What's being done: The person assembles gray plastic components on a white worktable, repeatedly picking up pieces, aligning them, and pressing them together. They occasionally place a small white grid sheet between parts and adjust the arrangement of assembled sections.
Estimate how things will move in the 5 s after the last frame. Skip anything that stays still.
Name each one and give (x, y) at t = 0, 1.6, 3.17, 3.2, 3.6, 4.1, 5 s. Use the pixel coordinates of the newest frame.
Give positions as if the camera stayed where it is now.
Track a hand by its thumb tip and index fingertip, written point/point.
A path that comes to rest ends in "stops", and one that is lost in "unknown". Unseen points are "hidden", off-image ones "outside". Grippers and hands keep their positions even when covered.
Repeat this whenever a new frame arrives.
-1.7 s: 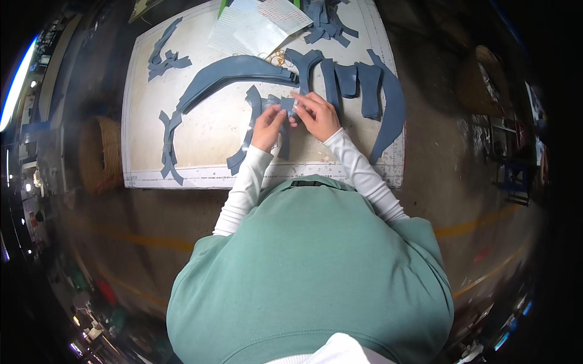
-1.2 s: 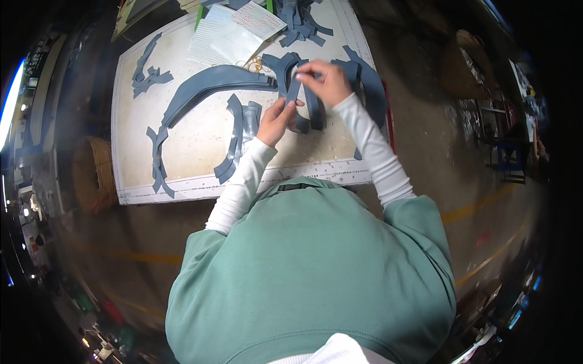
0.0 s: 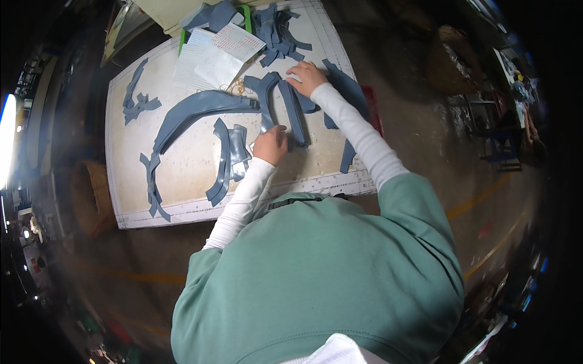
short tapered gray piece: hidden hidden (239, 144) (238, 143) (249, 163) (247, 155) (198, 175)
long tapered gray piece: hidden hidden hidden hidden (236, 137) (236, 137) (240, 160)
left hand: (282, 134)/(282, 130) (283, 106)/(277, 104) (228, 171)/(221, 165) (227, 169)/(221, 163) (222, 152)/(245, 149) (237, 154)/(250, 152) (202, 174)/(201, 168)
right hand: (287, 80)/(291, 78) (290, 127)/(296, 117) (245, 153)/(248, 144) (243, 153)/(247, 144) (245, 156)/(241, 147) (254, 142)/(256, 136) (235, 146)/(235, 133)

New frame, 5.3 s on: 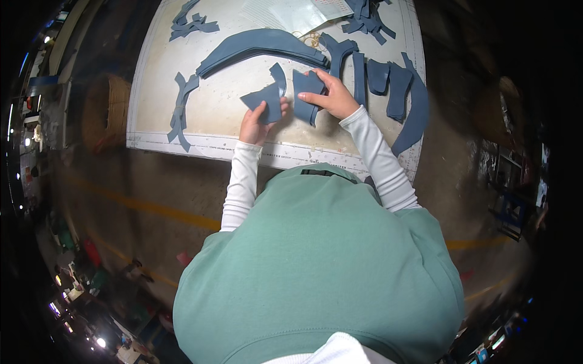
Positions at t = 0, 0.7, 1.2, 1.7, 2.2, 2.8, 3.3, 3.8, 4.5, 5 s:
short tapered gray piece: (263, 103) (309, 119) (294, 100) (283, 98) (306, 107) (299, 95) (309, 104) (318, 107) (331, 109) (334, 106)
long tapered gray piece: (306, 96) (326, 77) (313, 102) (312, 85) (322, 110) (313, 100) (335, 98) (397, 92) stops
left hand: (264, 102)/(273, 96) (290, 93)/(318, 96) (284, 92)/(308, 89) (268, 88)/(290, 82) (276, 85)/(321, 88) (290, 90)/(312, 86) (304, 98)/(316, 95) (315, 109)/(322, 103) (324, 114)/(320, 103) (324, 116)/(324, 105)
right hand: (299, 95)/(302, 83) (329, 67)/(327, 55) (319, 90)/(319, 74) (339, 96)/(342, 90) (322, 88)/(313, 77) (318, 88)/(320, 80) (337, 104)/(342, 99) (398, 90)/(404, 86) (339, 109)/(340, 107) (338, 104)/(343, 99)

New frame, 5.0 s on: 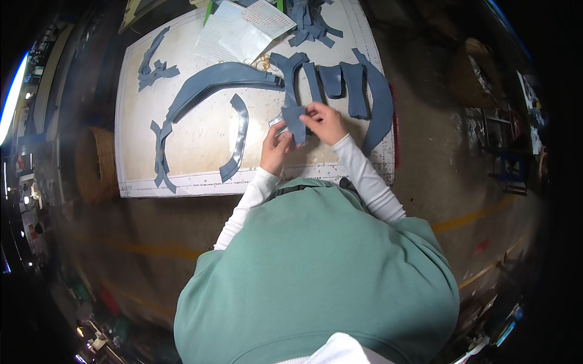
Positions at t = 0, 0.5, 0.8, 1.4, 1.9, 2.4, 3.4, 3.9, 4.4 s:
short tapered gray piece: (294, 122) (330, 80) stops
pair of curved gray strips: (240, 138) (240, 138) (240, 138) (239, 139) (234, 125) (214, 97) (255, 94) (288, 88) (289, 91)
left hand: (289, 134)/(288, 123) (229, 141)/(230, 133) (204, 164)/(202, 159) (236, 174)/(224, 162) (234, 173)/(225, 168) (209, 100)/(211, 94) (263, 92)/(268, 88) (289, 107)/(289, 103) (276, 98)/(277, 92)
right hand: (300, 119)/(304, 112) (336, 76)/(339, 68) (315, 79)/(315, 68) (240, 114)/(243, 92) (239, 75)/(240, 69) (255, 89)/(253, 81) (260, 80)/(264, 71) (283, 57)/(286, 52) (299, 68)/(299, 68)

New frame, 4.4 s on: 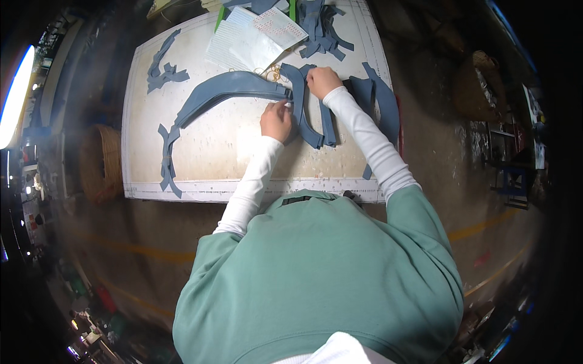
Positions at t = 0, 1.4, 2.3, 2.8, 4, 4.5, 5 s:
left hand: (285, 110)/(286, 103) (301, 119)/(299, 109) stops
right hand: (309, 80)/(309, 80) (312, 136)/(311, 130) stops

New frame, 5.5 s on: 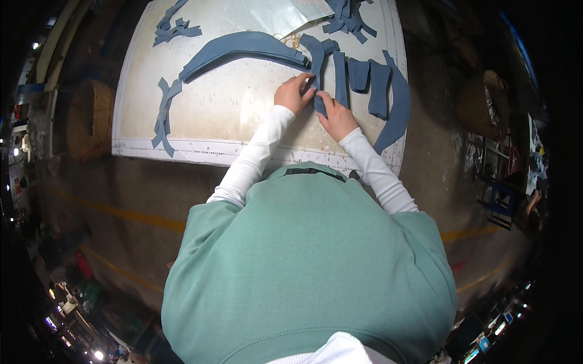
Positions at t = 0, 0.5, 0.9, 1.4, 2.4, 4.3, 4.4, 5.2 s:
stack of curved gray strips: (316, 75) (313, 76) (312, 80) (305, 90) (291, 111) (297, 101) stops
stack of straight gray strips: (341, 81) (341, 81) (341, 71) (336, 72) (340, 70) (341, 100) (341, 101) (339, 96)
left hand: (315, 89)/(312, 79) (312, 82)/(300, 84) (311, 86)/(299, 89) (302, 95)/(291, 96) (282, 116)/(278, 112) (328, 99)/(328, 98) (329, 100)/(328, 99) (326, 96)/(324, 92)
right hand: (322, 112)/(321, 94) (318, 86)/(324, 80) (333, 83)/(337, 71) (334, 92)/(336, 67) (339, 85)/(343, 66) (336, 104)/(343, 101) (335, 105)/(342, 101) (331, 95)/(343, 91)

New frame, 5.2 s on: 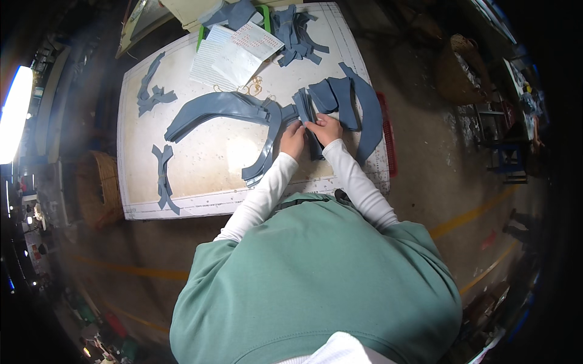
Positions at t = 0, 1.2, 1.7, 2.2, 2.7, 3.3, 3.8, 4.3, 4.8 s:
stack of straight gray strips: (309, 124) (326, 150) (322, 155) (317, 153) (314, 154) (310, 110) (314, 107) stops
left hand: (301, 126)/(299, 122) (334, 158)/(338, 139) (332, 168)/(333, 145) (330, 162)/(327, 143) (325, 161)/(324, 145) (313, 120)/(308, 118) (313, 115)/(303, 103) (317, 112)/(303, 98) (267, 168)/(254, 150)
right hand: (305, 124)/(317, 115) (378, 145)/(369, 132) (356, 149)/(351, 139) (351, 149)/(344, 138) (328, 162)/(331, 141) (299, 86)/(295, 76) (305, 81)/(304, 71) (345, 105)/(356, 100) (274, 135)/(267, 131)

